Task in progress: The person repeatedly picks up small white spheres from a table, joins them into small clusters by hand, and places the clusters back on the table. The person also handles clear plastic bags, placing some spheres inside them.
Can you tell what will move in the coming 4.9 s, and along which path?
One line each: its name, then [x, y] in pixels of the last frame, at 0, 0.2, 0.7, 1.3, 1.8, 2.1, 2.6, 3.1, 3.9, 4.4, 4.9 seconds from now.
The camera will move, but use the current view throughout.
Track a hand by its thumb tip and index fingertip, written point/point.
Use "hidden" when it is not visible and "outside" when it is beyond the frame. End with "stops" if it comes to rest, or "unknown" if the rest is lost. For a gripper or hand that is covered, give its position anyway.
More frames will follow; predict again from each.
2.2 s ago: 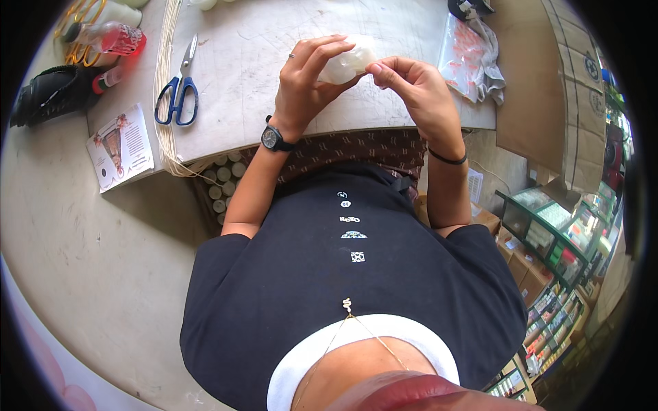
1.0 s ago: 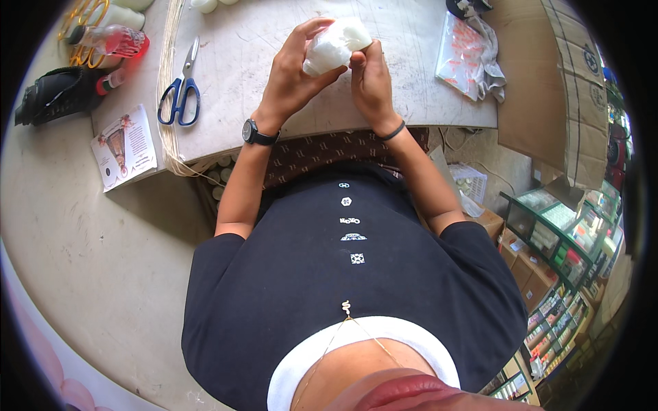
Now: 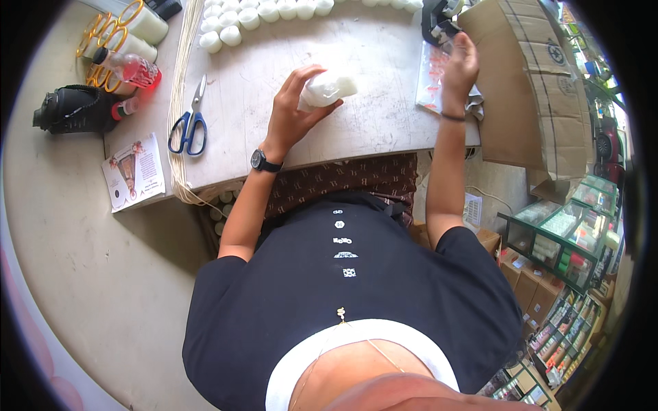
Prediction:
plastic-wrapped pack of white candles: [327, 90] [331, 97] [330, 95] [328, 92] [325, 95] [326, 96] [338, 94] [340, 104] [331, 112] stops
right hand: [436, 44]/[444, 38] [461, 22]/[457, 26] [454, 39]/[451, 43] [354, 94]/[359, 91] [343, 93]/[349, 89] [343, 95]/[351, 90] [344, 95]/[371, 92] [358, 105]/[347, 86] [341, 134]/[348, 87] [335, 133]/[344, 89] [361, 99]/[356, 66]

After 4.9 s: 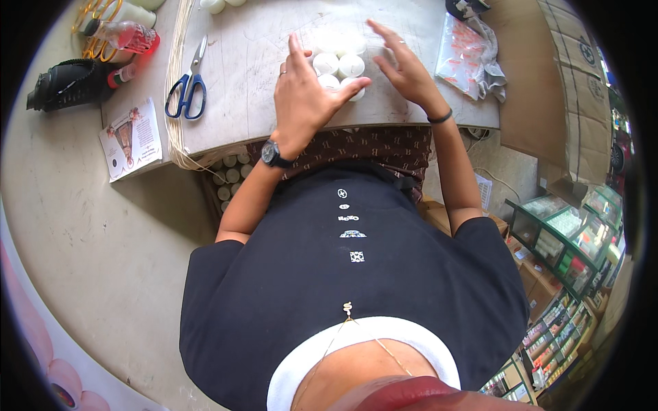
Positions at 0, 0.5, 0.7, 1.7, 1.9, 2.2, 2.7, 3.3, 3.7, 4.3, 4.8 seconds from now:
plastic-wrapped pack of white candles: [339, 65] [345, 69] [346, 77] [337, 74] [337, 82] [340, 93] [344, 99] [326, 87] [325, 64] [320, 54] [321, 48]
left hand: [360, 83]/[294, 34] [347, 92]/[342, 34] [364, 89]/[356, 48] [365, 83]/[339, 42] [362, 90]/[341, 48] [357, 90]/[344, 51] [361, 88]/[355, 50] [344, 76]/[331, 37] [334, 64]/[309, 25] [339, 72]/[301, 47] [340, 67]/[295, 37]
right hand: [374, 57]/[370, 23] [369, 64]/[366, 50] [371, 70]/[371, 60] [379, 60]/[385, 39] [360, 78]/[358, 55] [365, 71]/[367, 60] [379, 80]/[373, 66] [372, 97]/[351, 79] [499, 28]/[503, 25] outside [475, 23]/[483, 30]

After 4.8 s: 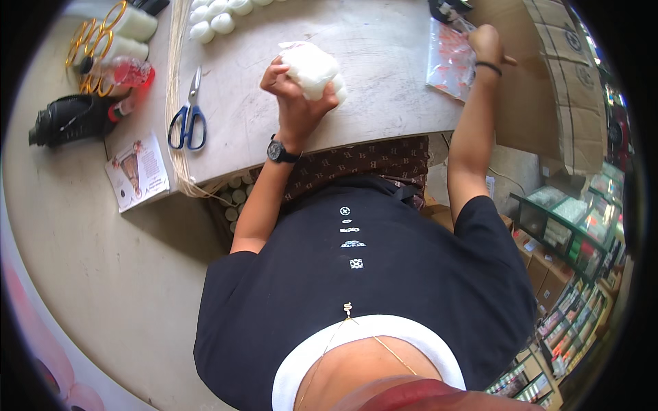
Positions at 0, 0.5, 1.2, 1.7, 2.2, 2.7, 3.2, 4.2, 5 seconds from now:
plastic-wrapped pack of white candles: [311, 71] [317, 70] [321, 73] [319, 73] [311, 75] [287, 70] [299, 70] [316, 73] [312, 73]
left hand: [332, 87]/[285, 63] [341, 82]/[297, 69] [356, 89]/[307, 72] [353, 91]/[302, 70] [336, 99]/[296, 66] [305, 86]/[270, 69] [315, 83]/[272, 62] [331, 91]/[300, 70] [337, 85]/[317, 60]
right hand: [459, 22]/[469, 29] [352, 71]/[346, 82] [344, 78]/[347, 99] [345, 88]/[346, 101] [331, 85]/[331, 93] [312, 90]/[323, 70] [389, 48]/[404, 30] outside/[462, 4] [354, 65]/[348, 79]

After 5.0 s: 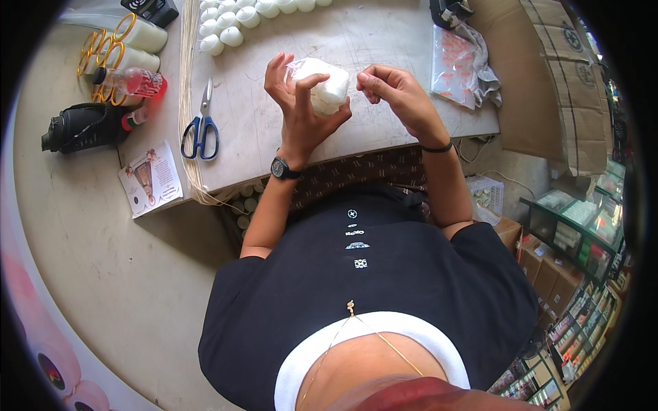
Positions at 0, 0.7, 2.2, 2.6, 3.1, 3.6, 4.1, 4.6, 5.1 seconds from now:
plastic-wrapped pack of white candles: [321, 84] [325, 86] [301, 80] [297, 79] [320, 84] [319, 83] [329, 93] [328, 91] [323, 74]
left hand: [345, 96]/[325, 71] [346, 104]/[341, 72] [326, 92]/[304, 66] [313, 84]/[289, 57] [320, 102]/[281, 49] [339, 97]/[306, 63] [341, 105]/[325, 73] [336, 108]/[298, 50] [306, 68]/[304, 42]
right hand: [360, 75]/[356, 89] [361, 77]/[357, 89] [320, 82]/[335, 83] [315, 101]/[328, 91] [326, 127]/[327, 71] [346, 84]/[344, 59] [355, 72]/[349, 70] [356, 81]/[322, 65] [320, 92]/[330, 47]

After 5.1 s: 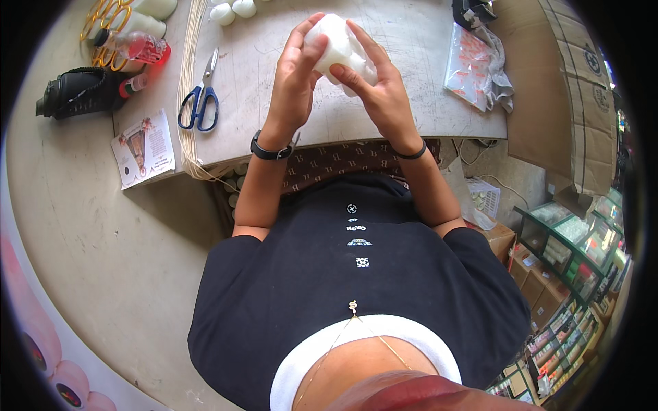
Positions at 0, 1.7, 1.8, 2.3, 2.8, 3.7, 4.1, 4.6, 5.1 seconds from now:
left hand: [322, 43]/[321, 18] [355, 80]/[329, 29] [353, 80]/[327, 29] [353, 79]/[326, 30] [368, 80]/[331, 31] [369, 77]/[331, 32] [368, 78]/[329, 31] [368, 71]/[319, 31] [358, 67]/[319, 30]
right hand: [334, 70]/[348, 27] [500, 15]/[500, 19] [492, 6]/[487, 10] [483, 17]/[482, 24] [403, 60]/[394, 65] [370, 69]/[373, 78] [370, 71]/[368, 73] [356, 67]/[367, 76] [358, 72]/[370, 68]

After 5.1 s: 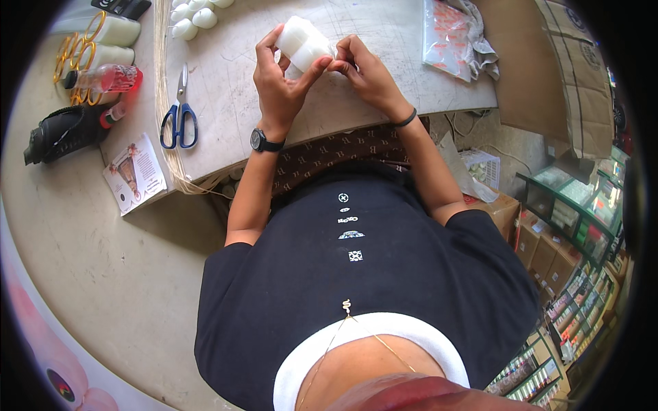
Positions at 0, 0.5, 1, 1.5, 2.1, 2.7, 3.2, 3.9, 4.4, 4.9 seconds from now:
plastic-wrapped pack of white candles: [305, 45] [305, 49] [308, 48] [309, 51] [316, 46] [320, 47] [321, 44] [314, 42] [311, 41] [315, 53]
left hand: [326, 58]/[280, 27] [339, 67]/[286, 27] [335, 63]/[285, 29] [334, 72]/[286, 30] [338, 72]/[291, 28] [338, 75]/[300, 30] [328, 60]/[301, 20] [328, 60]/[294, 17] [333, 63]/[288, 9] [308, 82]/[268, 16]
right hand: [329, 62]/[341, 56] [428, 11]/[429, 8] outside outside [357, 70]/[349, 69] [340, 71]/[339, 68] [337, 70]/[341, 72] [327, 59]/[338, 46] [331, 61]/[328, 33] [337, 84]/[341, 32]

